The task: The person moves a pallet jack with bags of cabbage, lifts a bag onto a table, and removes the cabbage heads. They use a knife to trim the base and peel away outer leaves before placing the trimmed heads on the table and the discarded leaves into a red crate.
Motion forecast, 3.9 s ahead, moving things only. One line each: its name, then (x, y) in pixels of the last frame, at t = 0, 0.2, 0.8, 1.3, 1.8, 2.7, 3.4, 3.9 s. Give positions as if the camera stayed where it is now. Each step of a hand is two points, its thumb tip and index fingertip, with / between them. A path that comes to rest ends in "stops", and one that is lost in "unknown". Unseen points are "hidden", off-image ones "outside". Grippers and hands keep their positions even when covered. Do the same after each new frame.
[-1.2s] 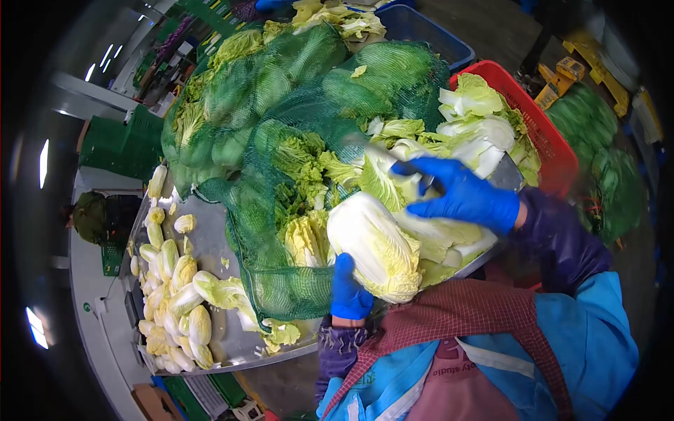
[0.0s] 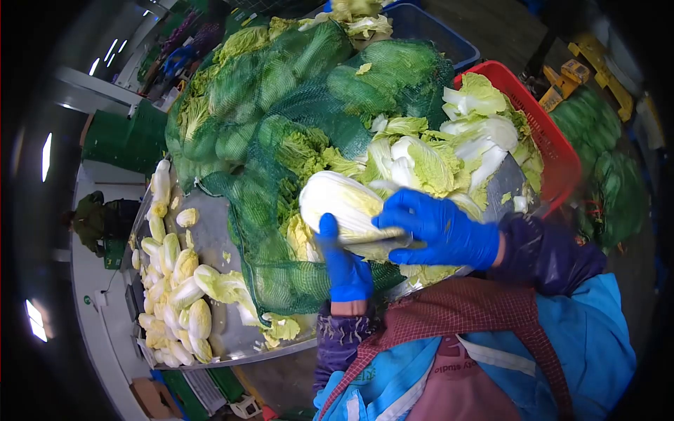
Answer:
pale trimmed cabbage head: (350, 210) (315, 212) (342, 215) (372, 253) hidden hidden hidden hidden
knife: (381, 242) (400, 212) (439, 142) (375, 166) (402, 218) hidden (434, 178) (424, 204)
green leafy cabbage head: (291, 145) (291, 145) (291, 145) (291, 145) (291, 145) (289, 135) (400, 237) (397, 240)
pale yellow cabbage leaf: hidden (402, 252) (400, 181) hidden hidden hidden hidden hidden
left hand: (319, 219)/(332, 200) (271, 232)/(290, 195) (317, 228)/(329, 204) (361, 255)/(361, 219) (158, 293)/(161, 277) (310, 139)/(276, 141) (382, 277)/(369, 239) (378, 273)/(371, 246)
right hand: (400, 257)/(385, 229) (405, 266)/(397, 230) (423, 184)/(426, 168) (380, 200)/(375, 192) (415, 245)/(409, 235) (533, 144)/(527, 137) (452, 210)/(442, 194) (445, 225)/(439, 211)

